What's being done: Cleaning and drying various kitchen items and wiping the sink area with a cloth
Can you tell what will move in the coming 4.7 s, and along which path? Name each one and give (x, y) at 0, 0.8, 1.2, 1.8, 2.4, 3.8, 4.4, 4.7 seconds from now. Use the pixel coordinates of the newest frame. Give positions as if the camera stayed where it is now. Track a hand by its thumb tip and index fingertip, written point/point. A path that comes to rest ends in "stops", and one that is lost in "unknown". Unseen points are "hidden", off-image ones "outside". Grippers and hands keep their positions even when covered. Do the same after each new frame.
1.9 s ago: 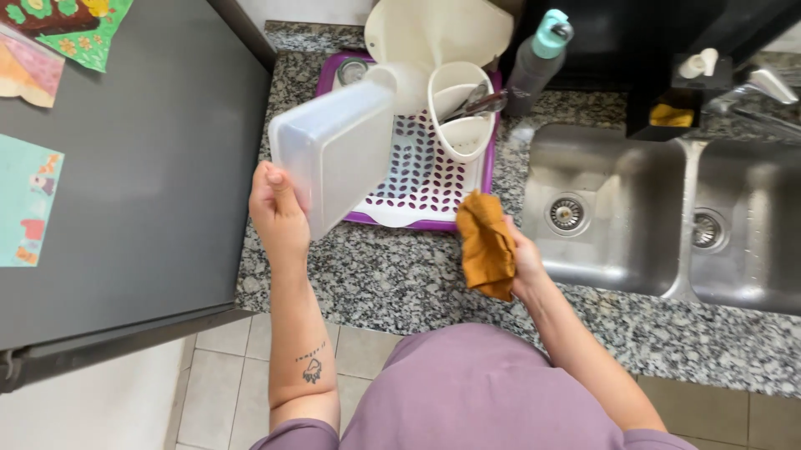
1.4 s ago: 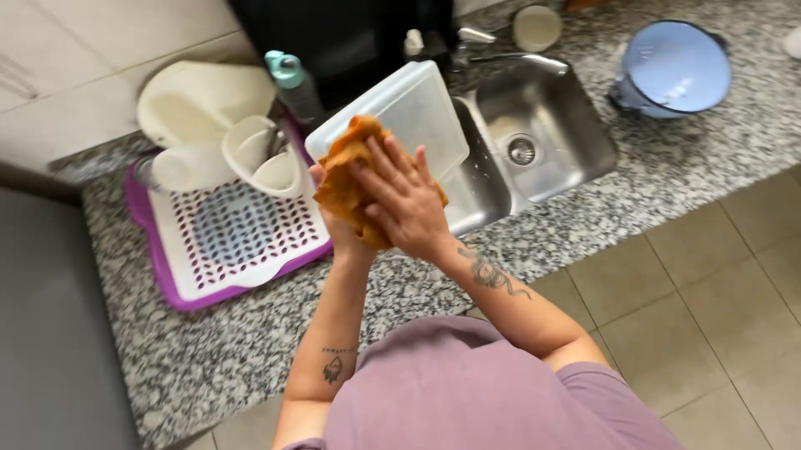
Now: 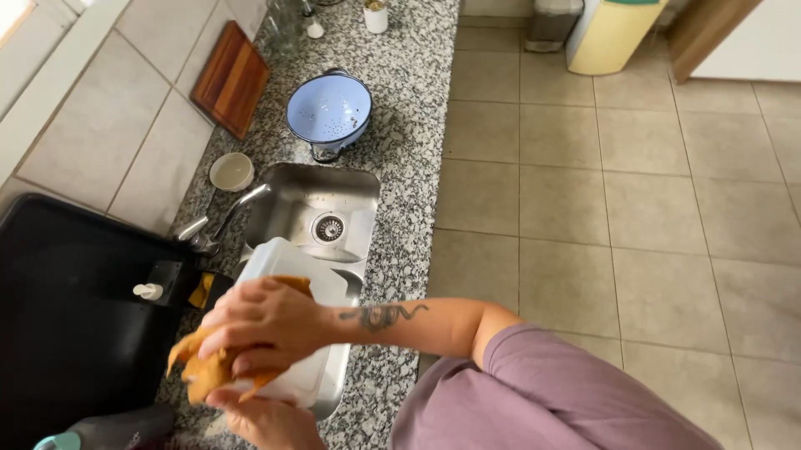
clear rectangular plastic container: (298, 312) (244, 360) (173, 427) (219, 404) (216, 393) outside outside (270, 385)
orange cloth: (219, 356) (186, 372) (282, 393) (262, 329) (248, 434) (271, 443) (217, 399) (267, 320)
left hand: (225, 395)/(268, 385) (298, 445)/(299, 435) (249, 447)/outside outside outside outside outside outside
right hand: (233, 373)/(207, 355) (224, 346)/(201, 351) (245, 358)/(232, 381) (244, 334)/(251, 312) (252, 424)/(254, 434) (257, 425)/(223, 428) (199, 378)/(197, 403) (263, 338)/(270, 357)

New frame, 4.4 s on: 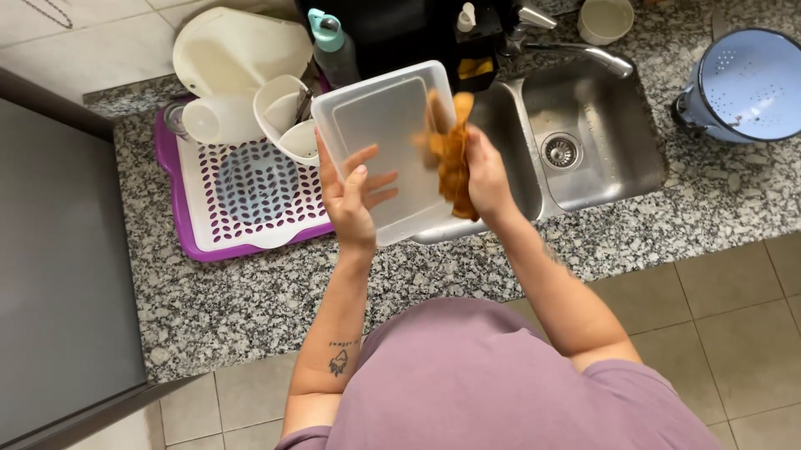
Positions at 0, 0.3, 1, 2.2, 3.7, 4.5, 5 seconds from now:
clear rectangular plastic container: (390, 150) (450, 187) (491, 194) (664, 217) hidden hidden (748, 179)
orange cloth: (454, 156) (509, 154) (458, 192) (653, 313) (439, 219) (387, 203) (447, 188)
translucent plastic measuring jug: (219, 120) (219, 120) (219, 120) (219, 120) (219, 120) (244, 146) (401, 170)
left hand: (358, 167)/(319, 134) (399, 195)/(385, 132) (439, 183)/(420, 121) (665, 211)/(649, 150) (207, 171)/(179, 153) (174, 151)/(139, 110) (360, 184)/(348, 168)
right hand: (472, 131)/(441, 139) (490, 158)/(473, 173) (449, 169)/(431, 174) (656, 271)/(649, 271) (400, 220)/(402, 208) (363, 181)/(357, 196) (425, 183)/(447, 192)

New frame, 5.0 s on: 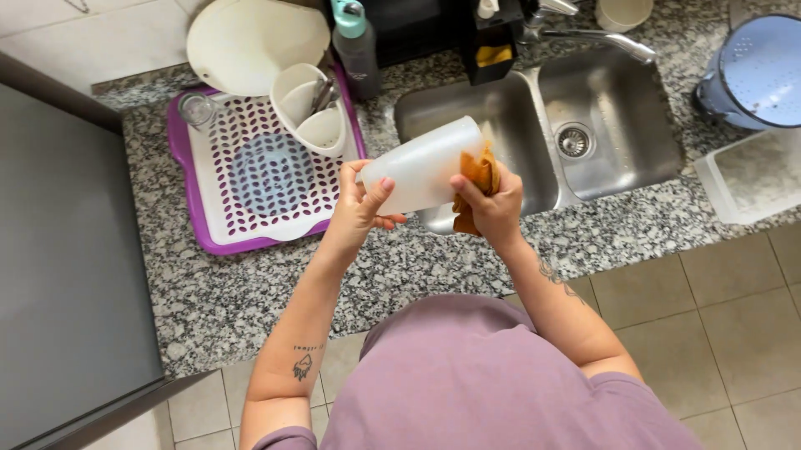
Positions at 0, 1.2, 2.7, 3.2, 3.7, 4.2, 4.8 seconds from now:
orange cloth: (476, 185) (596, 164) (488, 178) (471, 249) (470, 203) (575, 257) (750, 40)
translucent plastic measuring jug: (423, 167) (495, 175) (448, 148) (448, 156) (481, 221) (521, 220) outside
left hand: (392, 181)/(375, 166) (476, 192)/(502, 166) (466, 136)/(423, 110) (477, 184)/(429, 127) (522, 256)/(482, 222) (549, 254)/(541, 179) (499, 203)/(486, 178)
right hand: (453, 180)/(475, 189) (600, 171)/(571, 161) (498, 173)/(508, 115) (477, 185)/(454, 191) (494, 206)/(480, 226) (558, 249)/(558, 214) (761, 9)/outside

